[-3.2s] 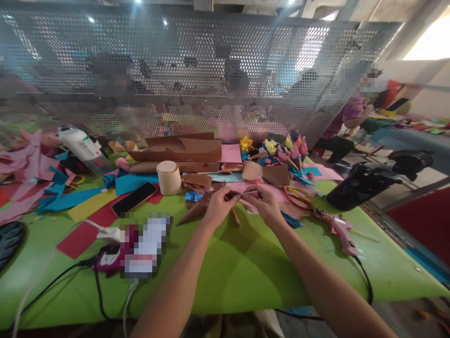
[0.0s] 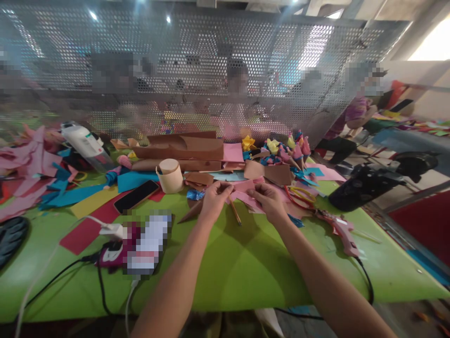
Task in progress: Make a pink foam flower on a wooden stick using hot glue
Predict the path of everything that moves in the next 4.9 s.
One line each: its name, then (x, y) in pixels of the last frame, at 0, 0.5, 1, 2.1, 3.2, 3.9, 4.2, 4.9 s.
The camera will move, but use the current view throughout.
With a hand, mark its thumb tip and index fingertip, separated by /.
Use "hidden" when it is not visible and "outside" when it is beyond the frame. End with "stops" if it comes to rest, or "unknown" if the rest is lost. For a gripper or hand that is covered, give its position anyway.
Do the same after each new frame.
left hand: (234, 186)/(232, 187) (237, 189)/(234, 188) (238, 192)/(236, 189) (241, 195)/(241, 191) (241, 194)/(240, 195) (238, 190)/(235, 194) (241, 193)/(240, 194) (238, 192)/(237, 192)

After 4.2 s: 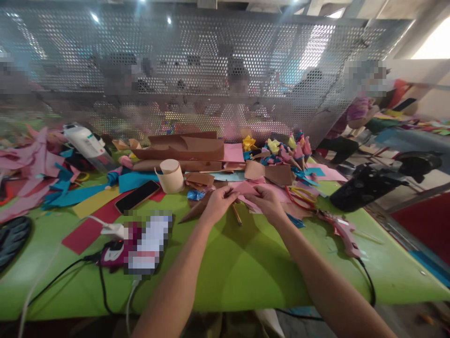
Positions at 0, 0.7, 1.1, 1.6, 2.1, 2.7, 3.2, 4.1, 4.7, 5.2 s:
left hand: (241, 193)/(240, 194) (238, 192)/(237, 193) (240, 194)/(239, 195) (239, 193)/(238, 196) (239, 192)/(238, 195) (236, 189)/(236, 195) (230, 183)/(235, 191) (240, 195)/(241, 196) (241, 196)/(241, 197) (239, 192)/(235, 191)

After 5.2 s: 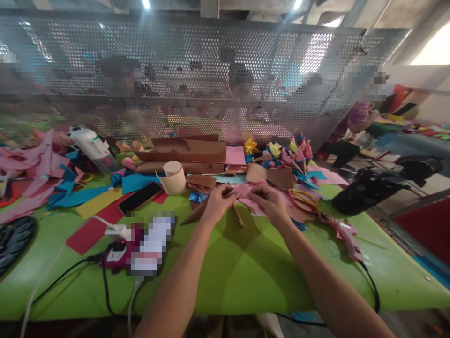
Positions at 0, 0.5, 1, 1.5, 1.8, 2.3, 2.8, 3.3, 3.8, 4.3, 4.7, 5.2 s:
left hand: (242, 194)/(237, 193) (239, 193)/(233, 191) (242, 197)/(238, 191) (244, 199)/(240, 191) (243, 198)/(239, 190) (240, 195)/(238, 189) (241, 194)/(239, 191) (242, 194)/(238, 196) (245, 197)/(244, 200) (243, 196)/(245, 195) stops

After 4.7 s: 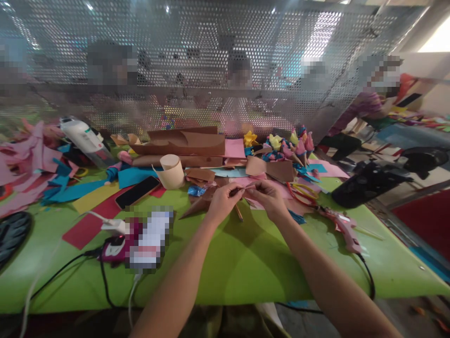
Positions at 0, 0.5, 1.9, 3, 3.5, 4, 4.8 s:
small folded pink foam piece: (247, 188) (247, 188) (246, 189) (237, 187) (245, 191) (243, 186) (243, 187)
left hand: (244, 191)/(246, 194) (246, 190)/(246, 190) (244, 189)/(244, 191) (235, 182)/(233, 182) (251, 201)/(247, 201) (247, 192)/(241, 191) (247, 192)/(241, 189)

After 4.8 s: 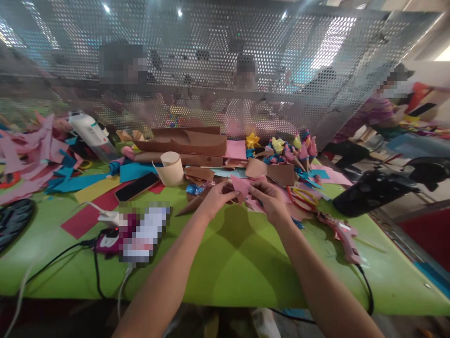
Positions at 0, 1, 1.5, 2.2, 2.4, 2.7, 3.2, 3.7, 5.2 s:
small folded pink foam piece: (240, 188) (240, 189) (240, 188) (236, 195) (230, 187) (223, 181) (222, 184) (229, 189) (237, 186)
large pink foam sheet: (279, 192) (279, 192) (279, 192) (254, 189) stops
left hand: (244, 193)/(238, 190) (241, 189)/(238, 187) (245, 196)/(244, 189) (240, 191)/(237, 186) (236, 187)/(233, 184) (229, 182)/(225, 178) (229, 181)/(226, 180) (238, 187)/(237, 188) (245, 189)/(240, 191)
right hand: (248, 188)/(249, 190) (246, 190)/(249, 193) (243, 192)/(250, 195) (267, 185)/(264, 183) (271, 200)/(268, 196) (256, 200)/(253, 195) (252, 202)/(248, 198) (245, 196)/(239, 192) (248, 200)/(243, 191)

